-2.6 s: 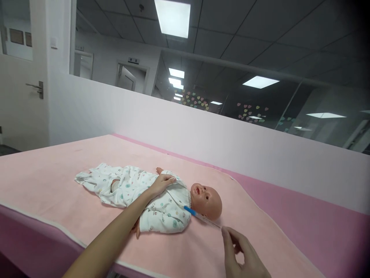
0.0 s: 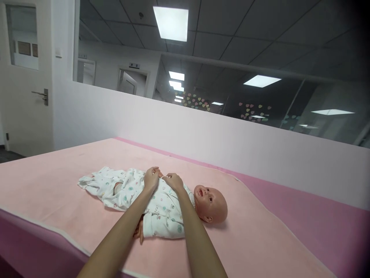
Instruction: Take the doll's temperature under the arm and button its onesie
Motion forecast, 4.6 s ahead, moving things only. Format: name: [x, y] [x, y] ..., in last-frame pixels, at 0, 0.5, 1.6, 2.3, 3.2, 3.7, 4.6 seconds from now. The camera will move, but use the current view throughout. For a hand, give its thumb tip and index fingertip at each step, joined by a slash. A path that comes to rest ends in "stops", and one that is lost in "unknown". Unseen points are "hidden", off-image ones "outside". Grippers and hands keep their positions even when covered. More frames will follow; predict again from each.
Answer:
left hand: [157, 171]/[158, 168] [164, 173]/[165, 176] [163, 174]/[159, 182] [162, 175]/[158, 182] [162, 175]/[158, 182] [161, 176]/[159, 181] [157, 180]/[162, 173]
right hand: [164, 177]/[165, 180] [165, 179]/[165, 178] [219, 190]/[212, 193] [219, 189]/[214, 187] [218, 192]/[214, 185] [218, 192]/[212, 191] [219, 193]/[214, 195]

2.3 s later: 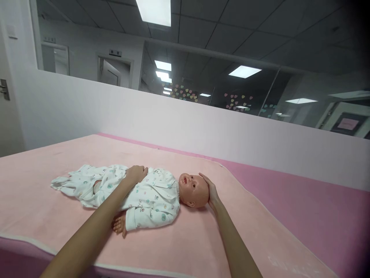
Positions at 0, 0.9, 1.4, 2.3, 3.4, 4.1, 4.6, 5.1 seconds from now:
left hand: [147, 167]/[144, 174] [147, 168]/[144, 175] [146, 169]/[145, 174] [143, 173]/[148, 166] [145, 171]/[147, 168] [148, 167]/[146, 168] [149, 166]/[148, 171] unknown

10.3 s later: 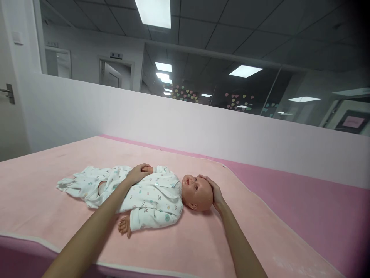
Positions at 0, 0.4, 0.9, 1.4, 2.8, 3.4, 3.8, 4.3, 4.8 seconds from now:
left hand: [150, 173]/[150, 167] [150, 173]/[150, 168] [150, 172]/[151, 167] [149, 170]/[152, 168] [164, 172]/[166, 174] [163, 174]/[165, 176] [163, 173]/[164, 176] [161, 174]/[160, 181] [156, 170]/[154, 175]
right hand: [206, 177]/[200, 175] [213, 175]/[212, 171] [205, 177]/[198, 177] [206, 177]/[199, 179] [161, 181]/[161, 176] [164, 180]/[163, 180] [181, 168]/[178, 164] [196, 169]/[192, 165] [188, 171]/[184, 167]

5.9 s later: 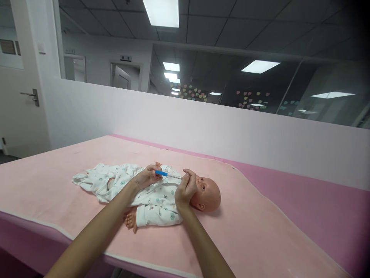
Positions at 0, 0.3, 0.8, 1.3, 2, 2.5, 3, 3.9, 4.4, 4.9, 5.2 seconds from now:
glass thermometer with blue tip: [169, 175] [169, 172] [214, 231] [205, 229] [203, 224] stops
left hand: [156, 173]/[156, 173] [158, 169]/[160, 166] [172, 182]/[176, 180] [177, 190]/[184, 181] [173, 184]/[174, 186] [175, 181]/[177, 182] [175, 183]/[180, 179] [176, 187]/[180, 182] [173, 190]/[181, 184] [173, 184]/[179, 185] [174, 184]/[181, 183]
right hand: [188, 175]/[184, 170] [189, 174]/[185, 169] [230, 230]/[220, 225] [201, 235]/[199, 233] [178, 186]/[175, 186] [178, 191]/[175, 183] [177, 194]/[172, 183] [181, 187]/[174, 182] [178, 187]/[171, 182] [179, 186]/[173, 180] [179, 186]/[173, 180]

